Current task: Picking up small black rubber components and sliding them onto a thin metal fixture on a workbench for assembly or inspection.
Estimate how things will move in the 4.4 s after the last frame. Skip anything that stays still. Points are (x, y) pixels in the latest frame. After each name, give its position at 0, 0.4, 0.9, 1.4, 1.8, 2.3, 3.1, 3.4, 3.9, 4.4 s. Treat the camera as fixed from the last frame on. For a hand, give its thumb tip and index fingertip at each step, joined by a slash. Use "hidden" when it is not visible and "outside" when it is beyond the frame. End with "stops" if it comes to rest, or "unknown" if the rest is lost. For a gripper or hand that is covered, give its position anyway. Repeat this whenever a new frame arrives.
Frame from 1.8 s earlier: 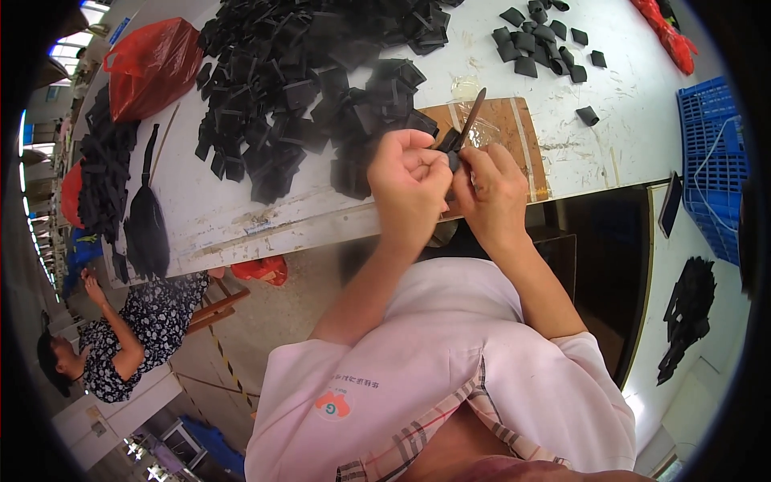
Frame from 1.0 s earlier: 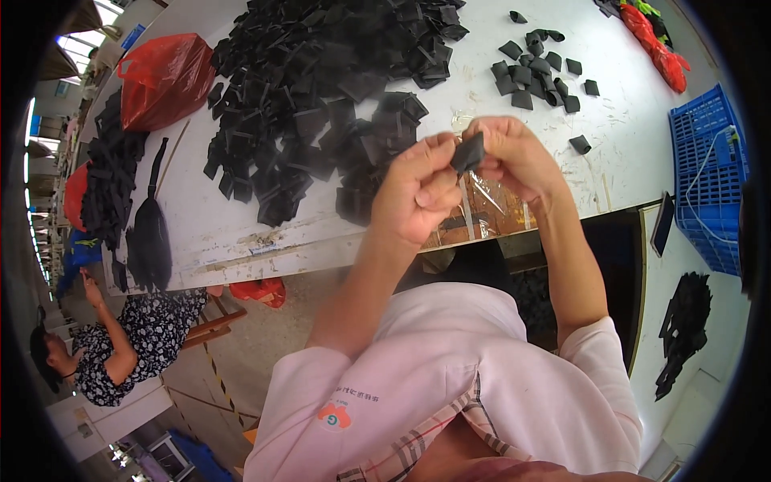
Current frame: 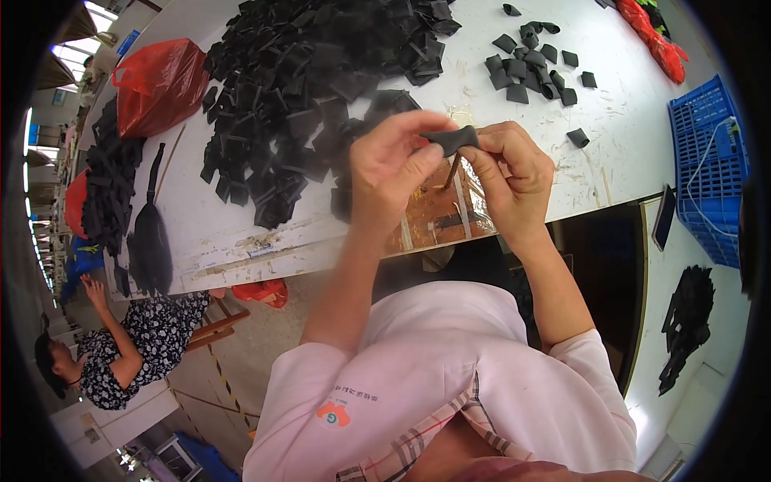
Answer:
small black rubber sleeve: (452, 141) (449, 139) (464, 116) hidden hidden hidden hidden hidden hidden hidden
small black rubber sleeve: hidden hidden hidden hidden (425, 191) (437, 205) (450, 199) (457, 136) (472, 139) (466, 137)
left hand: (435, 144)/(441, 118) (449, 142)/(463, 126) (428, 126)/(429, 119) (417, 111)/(411, 110) (396, 180)/(409, 174) (421, 206)/(424, 202) (434, 198)/(443, 180) (419, 134)/(441, 122) (463, 141)/(468, 108) (462, 137)/(479, 121)
right hand: (465, 152)/(474, 150) (463, 149)/(466, 140) (490, 119)/(490, 122) (502, 190)/(488, 203) (450, 180)/(433, 194) (439, 194)/(434, 191) (469, 191)/(462, 197) (473, 110)/(472, 143) (469, 155)/(476, 124) (461, 152)/(478, 145)

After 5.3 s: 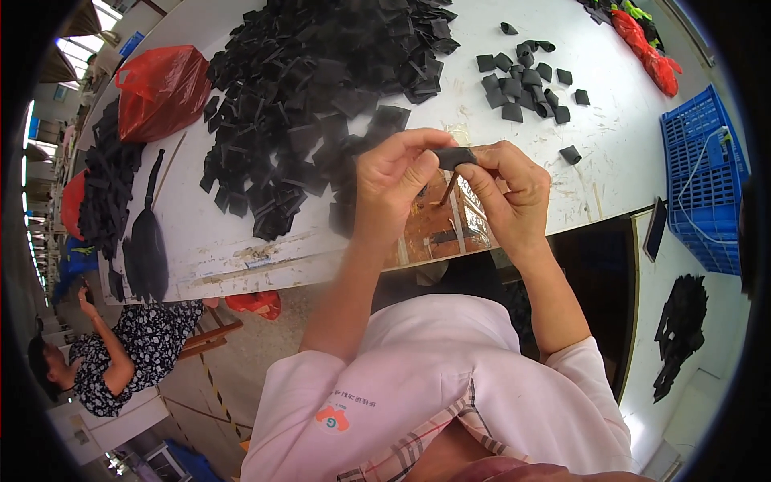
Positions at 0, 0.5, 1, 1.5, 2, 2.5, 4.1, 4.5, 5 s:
small black rubber sleeve: (452, 158) (451, 157) (569, 49) hidden hidden hidden hidden hidden hidden
small black rubber sleeve: hidden hidden hidden hidden (395, 171) (455, 212) (459, 167) (471, 161) (443, 155)
left hand: (437, 156)/(446, 142) (441, 158)/(447, 145) (411, 116)/(403, 112) (400, 113)/(396, 114) (372, 166)/(379, 166) (424, 211)/(428, 202) (434, 161)/(443, 142) (457, 155)/(458, 121) (423, 160)/(430, 139)
right hand: (463, 168)/(469, 166) (460, 171)/(468, 171) (562, 88)/(531, 93) (498, 202)/(480, 220) (409, 218)/(416, 189) (456, 206)/(448, 212) (471, 146)/(469, 171) (487, 160)/(482, 141) (458, 165)/(465, 161)

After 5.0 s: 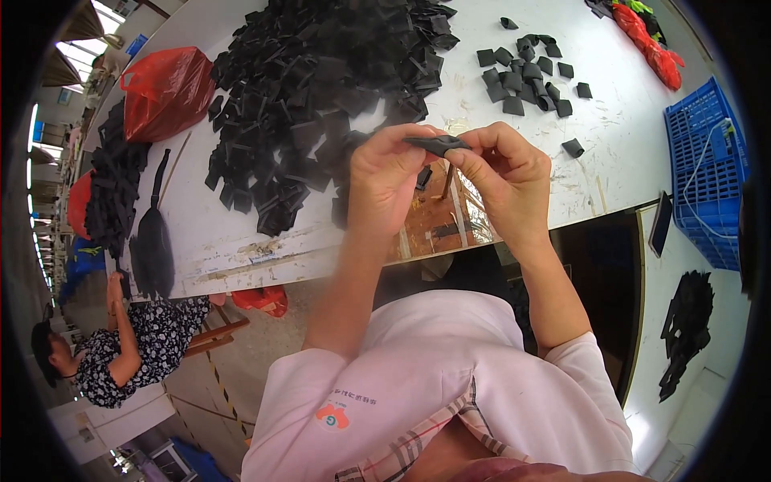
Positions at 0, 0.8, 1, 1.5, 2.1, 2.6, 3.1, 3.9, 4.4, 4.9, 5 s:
small black rubber sleeve: (438, 145) (441, 147) (526, 71) hidden hidden hidden hidden hidden hidden hidden hidden
small black rubber sleeve: hidden hidden hidden hidden (448, 203) (447, 200) (449, 187) (446, 202) (458, 161) (467, 151) (470, 150)
left hand: (418, 150)/(424, 129) (442, 158)/(440, 147) (413, 124)/(412, 118) (405, 121)/(406, 120) (413, 197)/(416, 190) (441, 212)/(439, 213) (438, 200)/(438, 197) (433, 199)/(431, 187) (424, 155)/(439, 144) (454, 150)/(454, 132) (453, 150)/(454, 138)
right hand: (454, 155)/(461, 151) (455, 157)/(464, 159) (530, 90)/(513, 93) (495, 195)/(479, 211) (446, 190)/(440, 191) (450, 207)/(460, 194) (443, 206)/(449, 203) (458, 201)/(453, 201) (462, 133)/(458, 160) (467, 128)/(462, 145) (478, 128)/(475, 132)

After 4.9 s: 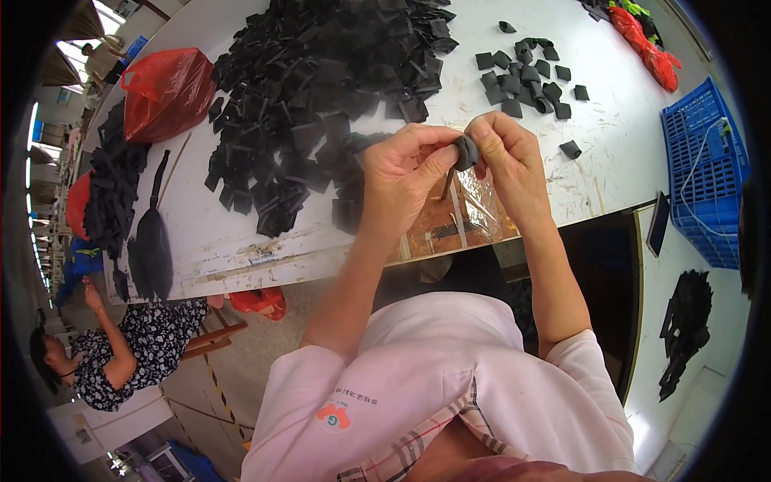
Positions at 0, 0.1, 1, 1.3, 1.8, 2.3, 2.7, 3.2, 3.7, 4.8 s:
small black rubber sleeve: (465, 152) (468, 151) (439, 142) (443, 150) (445, 150) (450, 150) (497, 86) (469, 85) stops
small black rubber sleeve: hidden hidden hidden hidden hidden hidden (402, 141) (432, 209) (434, 205) (445, 198)
left hand: (453, 149)/(453, 132) (452, 149)/(453, 137) (398, 133)/(410, 124) (413, 140)/(419, 130) (444, 157)/(448, 146) (442, 155)/(445, 145) (425, 167)/(421, 156) (421, 224)/(423, 219) (429, 216)/(430, 213) (441, 201)/(441, 198)
right hand: (466, 128)/(461, 145) (477, 127)/(474, 132) (458, 154)/(470, 147) (457, 159)/(471, 164) (452, 159)/(461, 155) (455, 159)/(464, 155) (503, 141)/(492, 140) (442, 194)/(429, 205) (439, 208)/(438, 207) (452, 200)/(451, 197)

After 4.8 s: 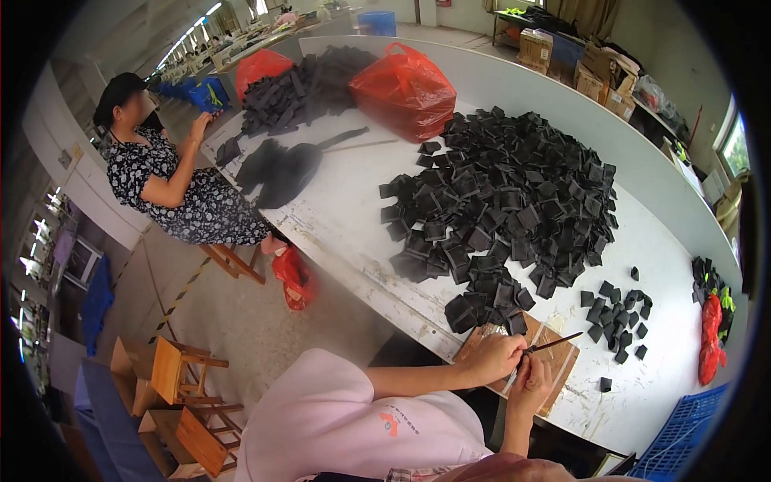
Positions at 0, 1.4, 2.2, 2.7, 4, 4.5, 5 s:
small black rubber sleeve: (524, 355) (556, 342) (562, 324) (556, 328) hidden hidden hidden
small black rubber sleeve: (516, 323) (516, 323) (516, 323) (516, 323) (513, 336) (514, 370) (517, 353)
left hand: (521, 355)/(521, 353) (549, 334)/(556, 328) (549, 312)/(556, 308) (547, 319)/(548, 314) (505, 336)/(509, 333) (513, 349)/(515, 353) (518, 360)/(516, 360)
right hand: (527, 360)/(529, 358) (570, 332)/(559, 341) (559, 339)/(569, 335) (560, 339)/(565, 343) (532, 357)/(521, 366) (529, 357)/(520, 358) (516, 363)/(522, 361)

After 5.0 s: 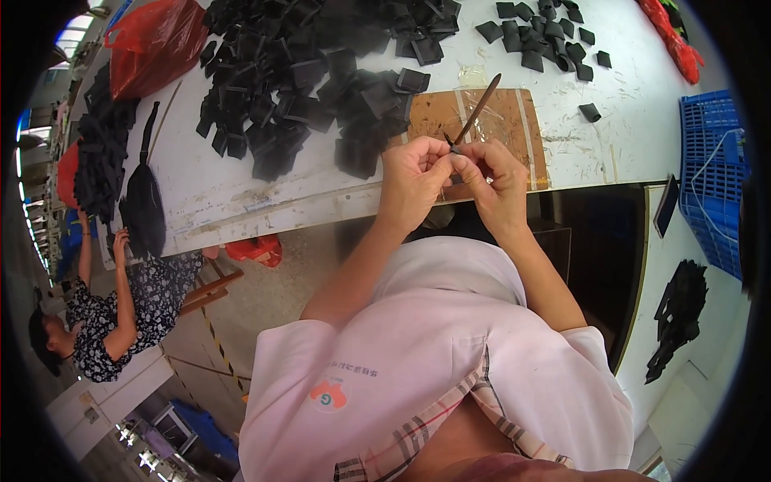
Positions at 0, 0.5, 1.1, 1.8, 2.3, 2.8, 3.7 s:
small black rubber sleeve: (452, 147) (463, 151) (496, 103) (466, 113) (479, 101) (486, 93) (467, 87)
left hand: (456, 156)/(455, 157) (453, 152)/(453, 137) (475, 111)/(478, 110) (443, 101)/(455, 94) (446, 94)/(458, 86) (494, 106)/(502, 72) (433, 83)/(436, 79)
right hand: (456, 162)/(463, 155) (482, 141)/(475, 143) (529, 85)/(516, 118) (483, 84)/(485, 113) (495, 74)/(486, 103) (519, 92)/(512, 85) (487, 101)/(491, 91)

